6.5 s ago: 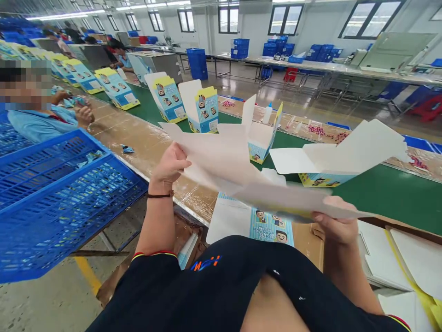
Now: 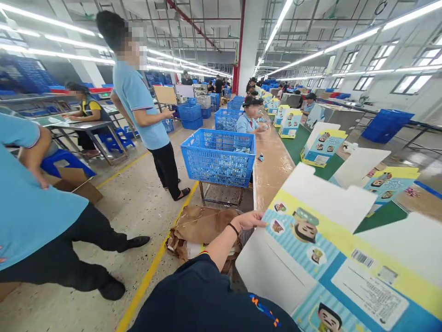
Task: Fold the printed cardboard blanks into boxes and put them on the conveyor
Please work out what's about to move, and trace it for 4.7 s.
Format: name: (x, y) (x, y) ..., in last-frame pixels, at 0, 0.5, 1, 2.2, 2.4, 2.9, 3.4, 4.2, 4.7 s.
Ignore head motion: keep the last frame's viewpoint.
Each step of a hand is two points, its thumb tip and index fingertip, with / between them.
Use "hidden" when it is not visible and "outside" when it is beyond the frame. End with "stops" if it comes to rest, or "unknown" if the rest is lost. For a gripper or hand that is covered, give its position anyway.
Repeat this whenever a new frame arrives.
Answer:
blue and yellow printed cardboard box: (338, 263) (328, 249) (325, 279) (359, 299) (383, 313) outside outside (348, 328) (331, 312)
left hand: (272, 228)/(272, 225) (288, 161)/(281, 155) (294, 169)/(286, 175) (348, 225)/(336, 211) (375, 249)/(361, 245) (329, 235)/(303, 248) (361, 302)/(316, 272) (332, 306)/(358, 270) (333, 288)/(349, 282)

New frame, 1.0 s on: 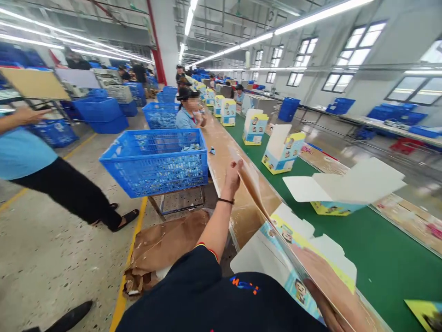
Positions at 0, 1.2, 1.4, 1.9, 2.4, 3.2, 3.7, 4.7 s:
blue and yellow printed cardboard box: (287, 235) (304, 239) (314, 239) (322, 270) (300, 266) (302, 257) (292, 253) (289, 256)
left hand: (244, 157)/(240, 163) (291, 191)/(281, 183) (308, 200)/(300, 201) (282, 204)/(268, 220) (307, 237)/(279, 233) (293, 250)/(301, 216) (290, 236)/(297, 226) (277, 257)/(270, 219)
right hand: (306, 280)/(295, 255) (326, 307)/(386, 256) outside/(420, 261) outside (302, 248)/(304, 259) (321, 288)/(324, 280) (303, 272)/(299, 261) (302, 275)/(324, 274)

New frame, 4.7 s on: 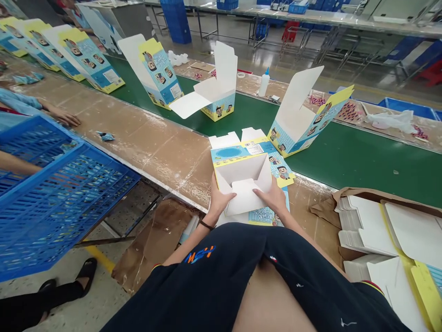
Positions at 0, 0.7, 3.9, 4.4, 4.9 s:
blue and yellow printed cardboard box: (242, 183) (236, 177) (334, 127) stops
blue and yellow printed cardboard box: (269, 180) (269, 180) (234, 167) (233, 140) (230, 169)
left hand: (234, 191)/(215, 168) (227, 187)/(209, 170) (141, 125)/(144, 133) (164, 161)/(158, 123) (172, 141)/(200, 129)
right hand: (254, 189)/(266, 176) (248, 179)/(259, 167) unknown

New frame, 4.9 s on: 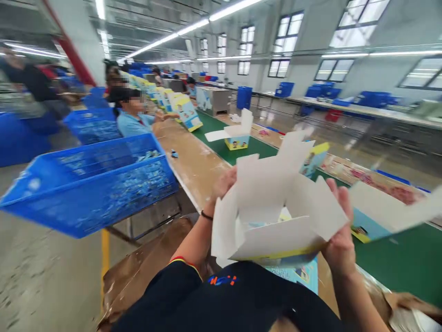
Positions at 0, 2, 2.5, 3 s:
blue and yellow printed cardboard box: (273, 207) (289, 245) (315, 261) (318, 264)
right hand: (340, 241)/(339, 188) (313, 235)/(300, 227) (343, 288)/(323, 267) (342, 301)/(327, 289)

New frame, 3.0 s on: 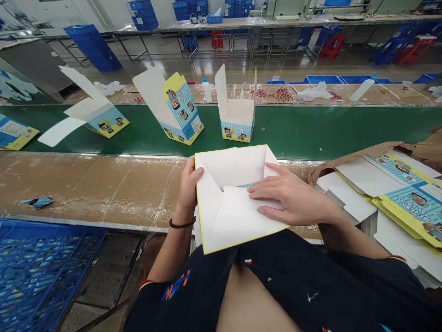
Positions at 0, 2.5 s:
blue and yellow printed cardboard box: (238, 196) (274, 85)
left hand: (204, 168)/(205, 158) (186, 191)/(186, 193)
right hand: (259, 208)/(251, 206) (276, 108)/(271, 102)

